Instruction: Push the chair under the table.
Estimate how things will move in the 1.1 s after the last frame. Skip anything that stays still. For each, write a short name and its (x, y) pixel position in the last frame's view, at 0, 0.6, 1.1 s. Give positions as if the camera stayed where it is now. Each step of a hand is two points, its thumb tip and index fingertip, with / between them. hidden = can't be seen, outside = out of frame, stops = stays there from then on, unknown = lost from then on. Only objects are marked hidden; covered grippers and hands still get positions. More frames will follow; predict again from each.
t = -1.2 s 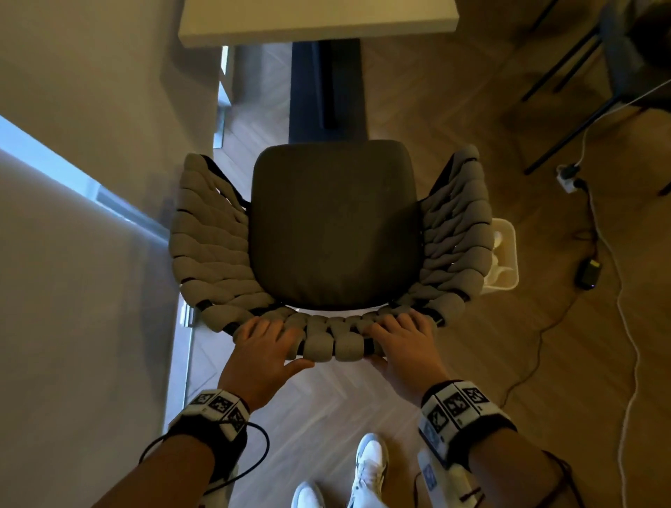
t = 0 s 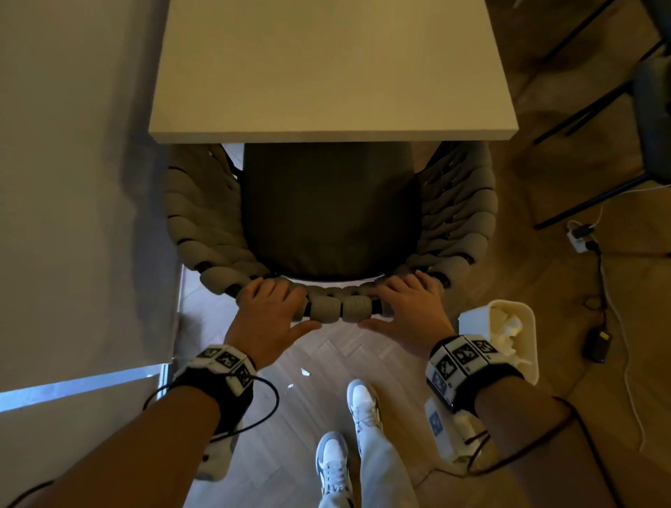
gray woven-back chair: (331, 225) (338, 179) (340, 182)
left hand: (319, 322)/(302, 303) (329, 249)/(312, 242) (333, 257)/(313, 235)
right hand: (359, 322)/(365, 294) (365, 253)/(372, 234) (371, 243)/(372, 227)

